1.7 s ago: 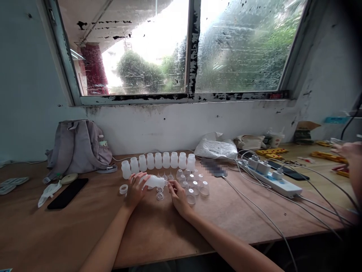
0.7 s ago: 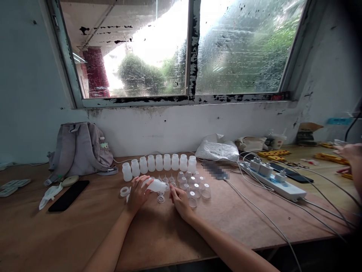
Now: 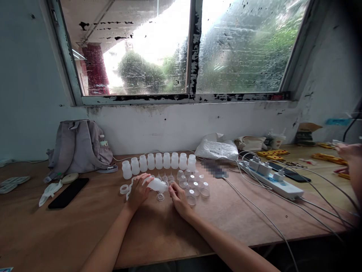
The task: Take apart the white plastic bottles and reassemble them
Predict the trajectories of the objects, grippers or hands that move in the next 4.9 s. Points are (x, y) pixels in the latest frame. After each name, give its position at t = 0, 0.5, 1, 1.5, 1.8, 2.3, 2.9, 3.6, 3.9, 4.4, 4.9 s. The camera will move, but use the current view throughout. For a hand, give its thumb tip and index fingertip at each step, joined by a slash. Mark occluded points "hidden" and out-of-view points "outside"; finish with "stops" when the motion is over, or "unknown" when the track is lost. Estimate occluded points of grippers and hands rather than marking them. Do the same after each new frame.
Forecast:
white plastic bottle: (154, 184) (157, 186) (156, 185) (156, 186) (156, 184) (155, 189) (158, 192) (159, 193) (161, 190) (135, 170) (119, 174)
white screw ring with nipple: (166, 187) (168, 188) (167, 187) (166, 187) (170, 182) (167, 183) (170, 187) (170, 187) (171, 184) (135, 160) (117, 167)
clear dome cap: (192, 199) hidden hidden hidden hidden (184, 188) (176, 182) (174, 185) (175, 182) (135, 157) (117, 165)
left hand: (147, 185)/(154, 179) (150, 187)/(156, 179) (152, 188)/(156, 179) (154, 189)/(156, 179) (157, 190)/(156, 179) (158, 192)/(157, 187) (158, 192)/(159, 191) (156, 190)/(159, 193) (159, 189)/(161, 189) (138, 174)/(134, 168) (123, 179)/(118, 176)
right hand: (169, 187)/(171, 194) (165, 190)/(165, 182) (162, 190)/(166, 188) (163, 184)/(172, 193) (176, 184)/(176, 185) (188, 181)/(188, 182) (180, 178)/(179, 179) (175, 179)/(177, 184) (176, 176)/(177, 179) (169, 169)/(166, 167) (169, 191)/(164, 191)

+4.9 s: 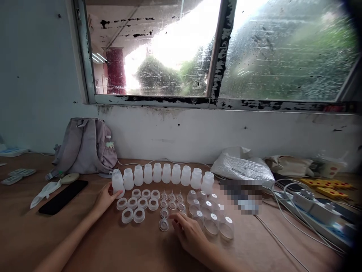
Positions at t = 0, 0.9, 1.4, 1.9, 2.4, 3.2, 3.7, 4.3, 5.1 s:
white plastic bottle: (118, 184) (126, 181) stops
white plastic bottle: (128, 179) (128, 179) (128, 179) (128, 179) (128, 179) (128, 179) (128, 179) (128, 179) (141, 180)
white screw ring: (139, 215) (151, 213) (167, 224) (166, 226) (167, 228) (174, 215) (176, 220) (178, 216) (176, 212)
clear silicone nipple: (164, 224) (165, 227) (166, 225) (166, 226) (166, 227) (173, 216) (174, 220) (178, 219) (175, 216)
left hand: (121, 190)/(116, 185) (148, 219)/(150, 219) (168, 232)/(171, 221) (166, 235)/(169, 222) (165, 220)/(165, 223) (172, 220)/(173, 212) (173, 231)/(175, 216) (155, 193)/(155, 185) (147, 178)/(146, 178)
right hand: (175, 222)/(169, 220) (171, 230)/(167, 225) (177, 219)/(172, 217) (177, 222)/(171, 219) (177, 226)/(171, 221) (174, 215)/(178, 215) (178, 221)/(178, 213) (177, 216)/(171, 211) (175, 210)/(171, 205)

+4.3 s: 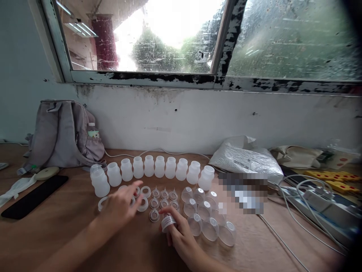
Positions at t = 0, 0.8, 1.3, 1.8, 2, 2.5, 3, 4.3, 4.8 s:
white plastic bottle: (114, 175) (125, 178) (149, 231) (149, 227) (150, 227) (148, 225) (148, 230) (145, 237) (146, 242)
white screw ring: (168, 222) (166, 218) (164, 208) (167, 209) (167, 207) (164, 211) (164, 214) (165, 218) (167, 223)
clear silicone nipple: (168, 225) (165, 221) (165, 209) (171, 208) (171, 204) (168, 207) (170, 208) (172, 213) (173, 218)
left hand: (141, 195)/(142, 184) (128, 180)/(128, 179) (146, 232)/(151, 224) (156, 235)/(149, 207) (156, 239)/(154, 210) (153, 231)/(153, 213) (152, 233)/(153, 216) (150, 232)/(158, 223) (150, 237)/(158, 229)
right hand: (168, 222)/(160, 215) (165, 216)/(161, 208) (172, 217)/(169, 194) (171, 218)/(172, 200) (170, 216)/(171, 198) (172, 210)/(165, 204) (172, 206)/(173, 207) (174, 209)/(174, 213) (172, 207)/(188, 220)

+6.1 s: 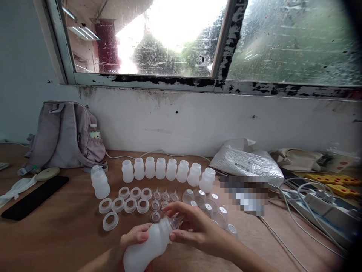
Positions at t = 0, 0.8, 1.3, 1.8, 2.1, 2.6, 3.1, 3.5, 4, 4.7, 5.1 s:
white plastic bottle: (146, 248) (144, 250) (143, 251) (147, 252) (147, 251) (148, 253) (147, 251) (148, 241) (156, 231) (153, 233) (153, 237)
white screw ring: (166, 229) (168, 241) (167, 237) (170, 238) (169, 234) (170, 239) (171, 235) (168, 223) (173, 226) (169, 226) (168, 228)
clear silicone nipple: (175, 222) (175, 238) (174, 233) (175, 230) (176, 228) (177, 228) (177, 229) (175, 218) (175, 221) (176, 225) (175, 226)
right hand: (171, 240)/(164, 218) (179, 253)/(164, 240) (178, 250)/(165, 234) (167, 232)/(174, 235) (169, 237)/(170, 229) (167, 230)/(176, 240) (182, 227)/(181, 229) (178, 237)/(169, 215) (173, 217)/(172, 220) (166, 239)/(166, 221) (161, 227)/(173, 236)

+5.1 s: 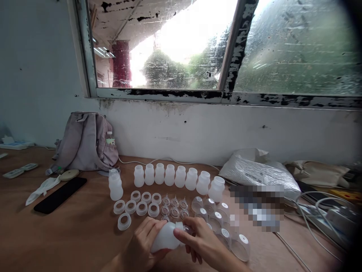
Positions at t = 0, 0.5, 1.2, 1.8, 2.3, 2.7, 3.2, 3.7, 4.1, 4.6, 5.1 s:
white plastic bottle: (165, 238) (160, 255) (167, 237) (162, 231) (162, 232) (161, 235) (163, 237) (162, 239) (164, 246) (168, 245) (172, 241)
white screw ring: (179, 230) (181, 240) (181, 228) (171, 210) (175, 214) (176, 217) (180, 222) (181, 225) (183, 233) (185, 232) (174, 225)
clear silicone nipple: (186, 230) (189, 237) (188, 222) (176, 202) (181, 208) (182, 211) (187, 215) (187, 220) (188, 228) (189, 227) (174, 218)
clear dome cap: (203, 231) (203, 231) (203, 231) (204, 237) (194, 200) (189, 208) (186, 217) (187, 220) (189, 229) (190, 228) (174, 220)
left hand: (166, 250)/(170, 224) (167, 245)/(177, 258) (175, 253)/(172, 240) (164, 222)/(167, 224) (165, 225)/(167, 223) (165, 227)/(168, 227) (169, 233)/(170, 231) (170, 238)/(168, 231) (172, 245)/(171, 241) (176, 252)/(173, 241) (178, 258)/(174, 224)
right hand: (173, 228)/(184, 239) (182, 259)/(175, 231) (189, 246)/(180, 216) (211, 236)/(205, 226) (201, 198)/(194, 191) (197, 213)/(191, 200) (190, 203)/(197, 218) (187, 203)/(196, 225) (186, 209)/(190, 230) (187, 210)/(191, 228) (189, 208)/(184, 214)

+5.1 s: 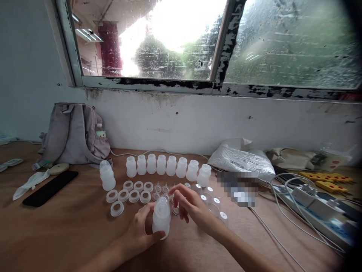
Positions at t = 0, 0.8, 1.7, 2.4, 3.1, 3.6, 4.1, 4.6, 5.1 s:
white plastic bottle: (161, 221) (124, 175) (118, 172) stops
white screw ring: (162, 208) (123, 163) (116, 162) stops
clear silicone nipple: (163, 202) hidden hidden (116, 158) stops
clear dome cap: (163, 203) (123, 158) (116, 159) stops
white screw ring: (145, 196) (145, 196) (145, 196) (147, 198) (157, 226) (159, 224) (167, 214) (170, 215) (172, 210)
clear silicone nipple: (176, 209) (176, 209) (176, 209) (176, 210) (158, 224) (159, 218) (166, 214) (168, 214) (172, 213)
left hand: (165, 234)/(163, 207) (127, 159)/(123, 156) (119, 159)/(114, 152) (147, 201)/(148, 200) (162, 240)/(163, 220) (158, 216)/(157, 222) (164, 223)/(165, 213) (162, 236)/(165, 209) (144, 180)/(144, 169)
right hand: (175, 191)/(171, 197) (176, 190)/(177, 198) (175, 199)/(174, 203) (180, 208)/(176, 206) (173, 218)/(167, 213) (173, 228)/(163, 217) (168, 214)/(169, 214) (172, 213)/(169, 204) (173, 210)/(165, 203)

